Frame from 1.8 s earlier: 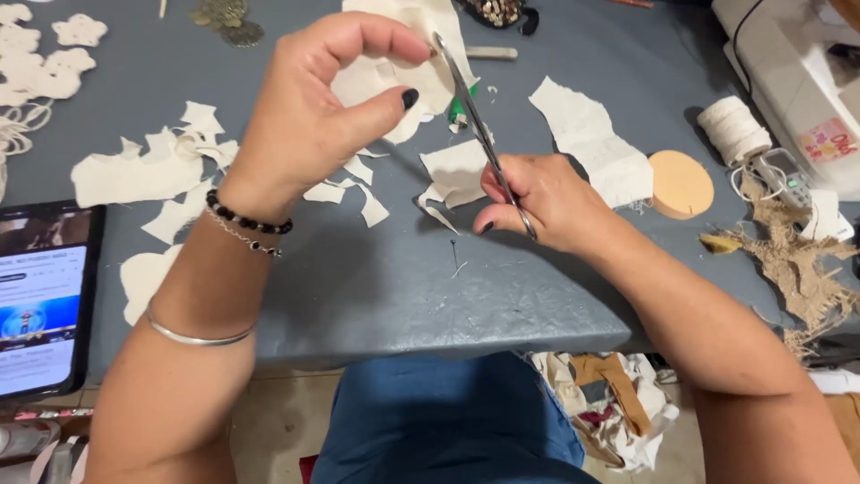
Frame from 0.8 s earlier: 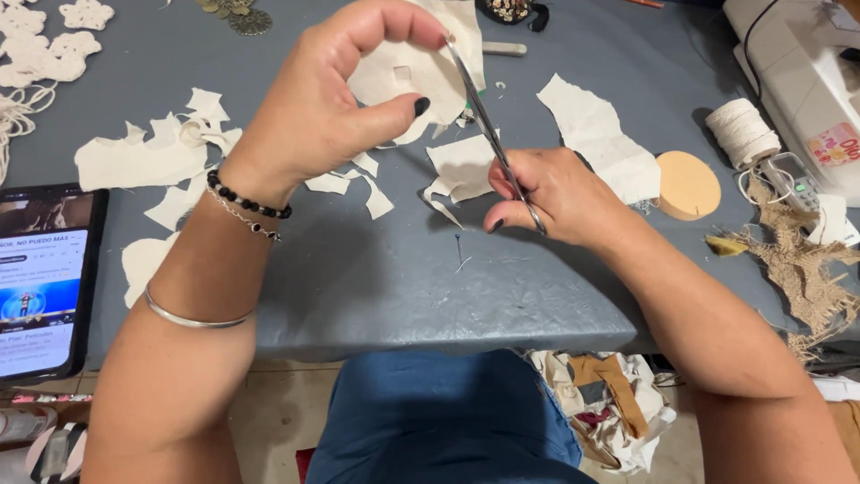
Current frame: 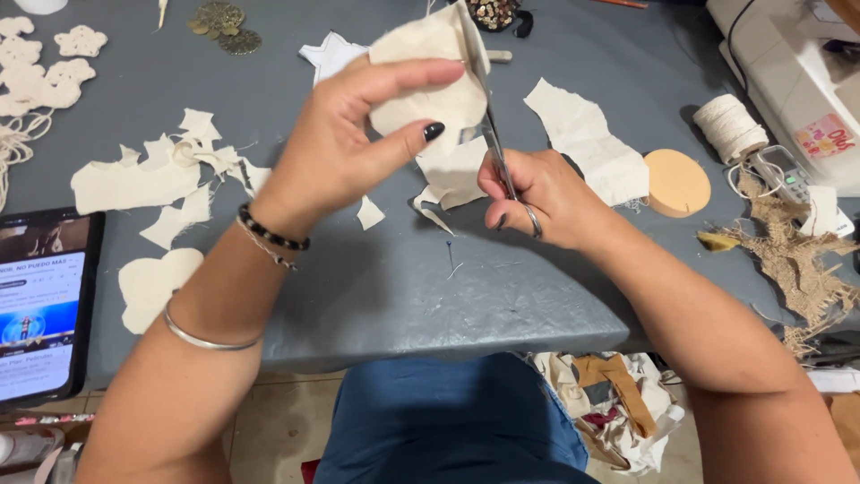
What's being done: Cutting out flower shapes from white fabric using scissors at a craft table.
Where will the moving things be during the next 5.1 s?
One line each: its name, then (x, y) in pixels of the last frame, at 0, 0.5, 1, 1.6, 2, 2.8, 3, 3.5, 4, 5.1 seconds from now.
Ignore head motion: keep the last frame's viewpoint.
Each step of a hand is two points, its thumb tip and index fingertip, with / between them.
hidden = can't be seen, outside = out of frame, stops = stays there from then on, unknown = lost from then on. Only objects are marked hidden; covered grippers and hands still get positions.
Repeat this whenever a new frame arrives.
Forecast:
metal scissors: (494, 142) (503, 133) (495, 135) (490, 141) (492, 142) (486, 149) (485, 147) (484, 145) (475, 157) (482, 153)
white fabric flower with center hole: (427, 102) (449, 112) (424, 94) (393, 95) (414, 121) (409, 128) (399, 119) (392, 103) (369, 98) (436, 140)
white fabric flower cutout: (441, 47) (458, 54) (438, 51) (413, 80) (427, 89) (424, 112) (423, 109) (419, 93) (391, 100) (451, 137)
left hand: (422, 128)/(452, 74) (443, 141)/(463, 69) (430, 110)/(439, 61) (387, 117)/(434, 75) (405, 140)/(453, 113) (406, 143)/(455, 124) (399, 139)/(447, 118) (413, 106)/(417, 99) (396, 73)/(356, 45) (436, 112)/(430, 99)
right hand: (487, 216)/(505, 198) (486, 200)/(512, 190) (475, 213)/(509, 186) (478, 229)/(503, 193) (481, 226)/(505, 192) (483, 233)/(505, 200) (479, 229)/(506, 199) (477, 229)/(507, 198) (471, 237)/(502, 203) (484, 235)/(499, 209)

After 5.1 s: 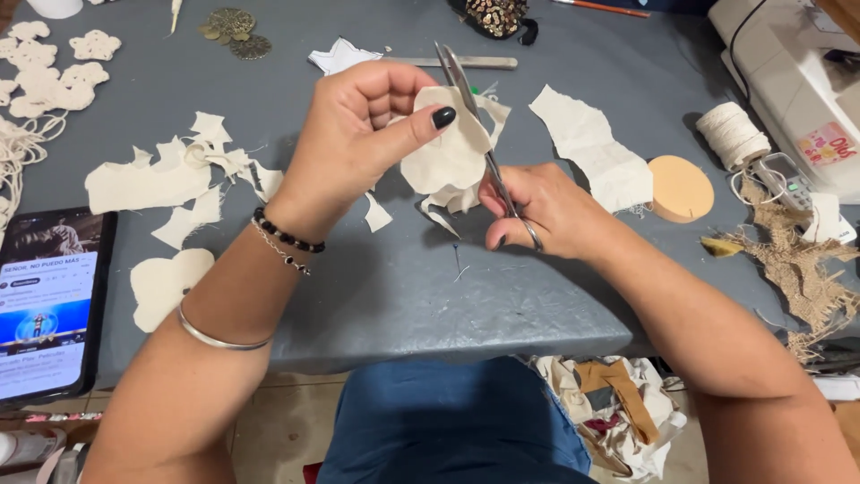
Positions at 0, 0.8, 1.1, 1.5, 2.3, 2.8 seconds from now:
metal scissors: (489, 156) (484, 162) (483, 164) (486, 167) (542, 162) (541, 163)
white fabric flower with center hole: (445, 142) (424, 140) (414, 147) (414, 159) (466, 162) (465, 160)
white fabric flower cutout: (460, 140) (440, 145) (432, 151) (430, 163) (471, 168) (469, 166)
left hand: (446, 115)/(440, 102) (433, 100)/(436, 110) (433, 109)/(421, 124) (436, 119)/(424, 127) (460, 130)/(463, 140) (455, 128)/(453, 132)
right hand: (490, 236)/(505, 212) (478, 238)/(507, 211) (481, 242)/(509, 213) (486, 249)/(510, 218) (502, 172)/(484, 155) (500, 178)/(486, 151)

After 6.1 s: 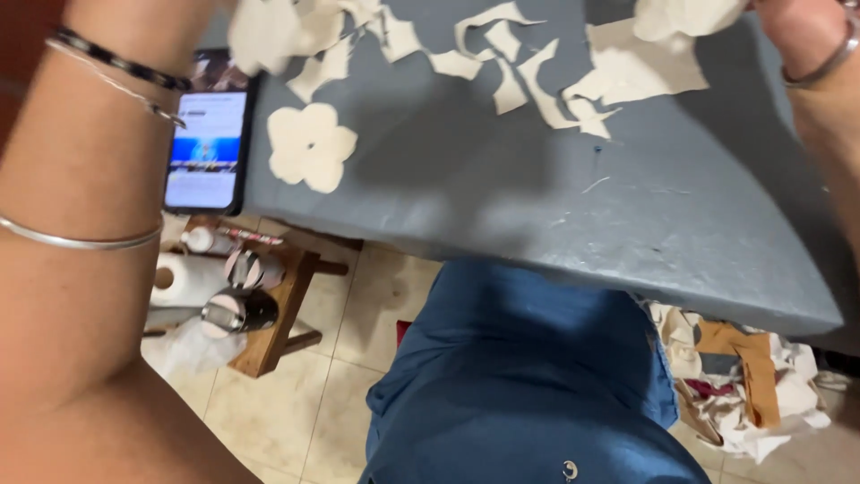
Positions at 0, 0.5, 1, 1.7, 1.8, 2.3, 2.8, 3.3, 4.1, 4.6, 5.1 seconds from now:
metal scissors: hidden hidden outside outside outside (788, 7) (795, 6) outside outside outside outside
white fabric flower with center hole: (271, 30) (307, 130) stops
white fabric flower cutout: hidden hidden outside (692, 8) (698, 5) (686, 15) (672, 22) outside (686, 29) (687, 16) (678, 22)
left hand: (395, 19)/(382, 55) (336, 45)/(333, 73) (716, 4)/outside (645, 12)/outside (643, 21)/outside (642, 22)/outside (672, 53)/outside (656, 8)/outside (628, 29)/(707, 7) (635, 9)/(679, 27) (637, 4)/outside

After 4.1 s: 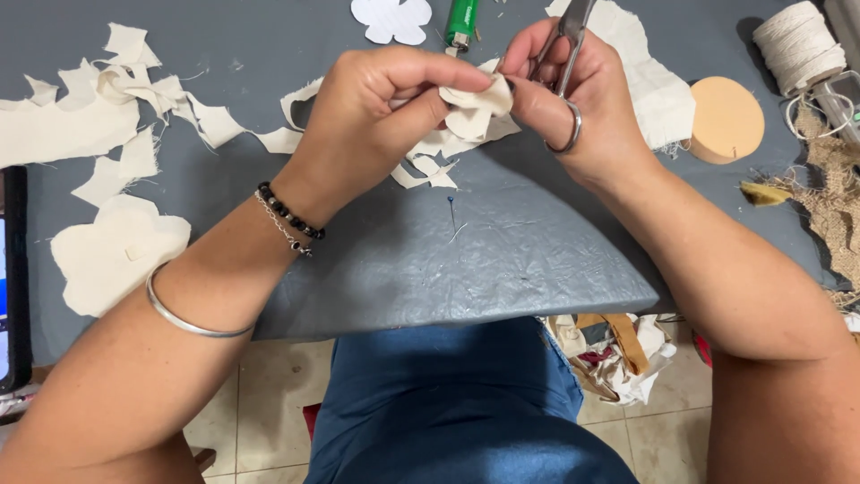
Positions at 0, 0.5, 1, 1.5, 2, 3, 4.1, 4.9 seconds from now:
metal scissors: (566, 43) (572, 46) (566, 47) (573, 59) (481, 95) (476, 88) (505, 95) (480, 88)
white fabric flower cutout: (476, 102) (474, 94) (468, 100) (461, 99) (437, 63) (424, 63) (410, 23) (476, 91)
left hand: (432, 107)/(485, 87) (432, 92)/(470, 105) (431, 91)/(480, 76) (472, 95)/(483, 88) (450, 70)/(453, 54) (444, 61)/(446, 53) (428, 49)/outside (454, 77)/(463, 86)
right hand: (501, 83)/(509, 73) (490, 90)/(508, 66) (487, 101)/(509, 74) (488, 100)/(506, 80) (456, 196)/(501, 112) (459, 178)/(515, 124) (555, 114)/(528, 86) (526, 62)/(518, 68)

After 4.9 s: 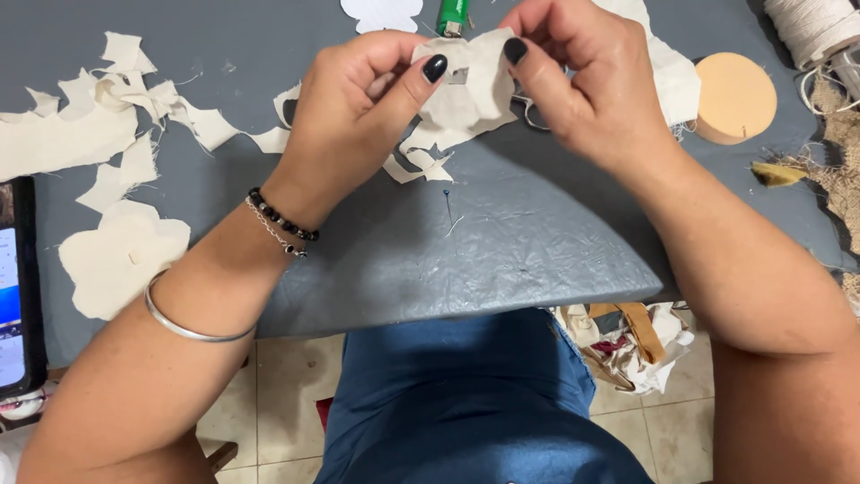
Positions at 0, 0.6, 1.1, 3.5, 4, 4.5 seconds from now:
white fabric flower cutout: (465, 78) hidden hidden (126, 237) stops
long white fabric piece: (665, 70) (665, 70) (665, 70) (665, 70) (657, 50) hidden
right hand: (515, 45)/(508, 51) (534, 14)/(528, 41) (484, 64)/(491, 56) unknown

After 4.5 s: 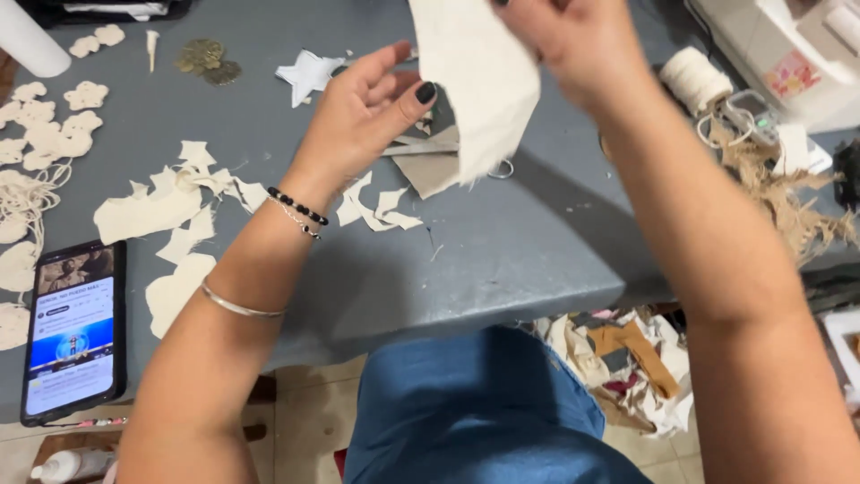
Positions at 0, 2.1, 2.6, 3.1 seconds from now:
metal scissors: (441, 148) (490, 98) (438, 152) (428, 147)
long white fabric piece: (477, 78) (435, 86) (377, 93) (253, 110)
left hand: (427, 98)/(417, 51) (343, 81)/(367, 50) unknown
right hand: (490, 8)/(517, 23) (533, 137)/(527, 110) (432, 182)/(430, 143) (432, 212)/(440, 187)

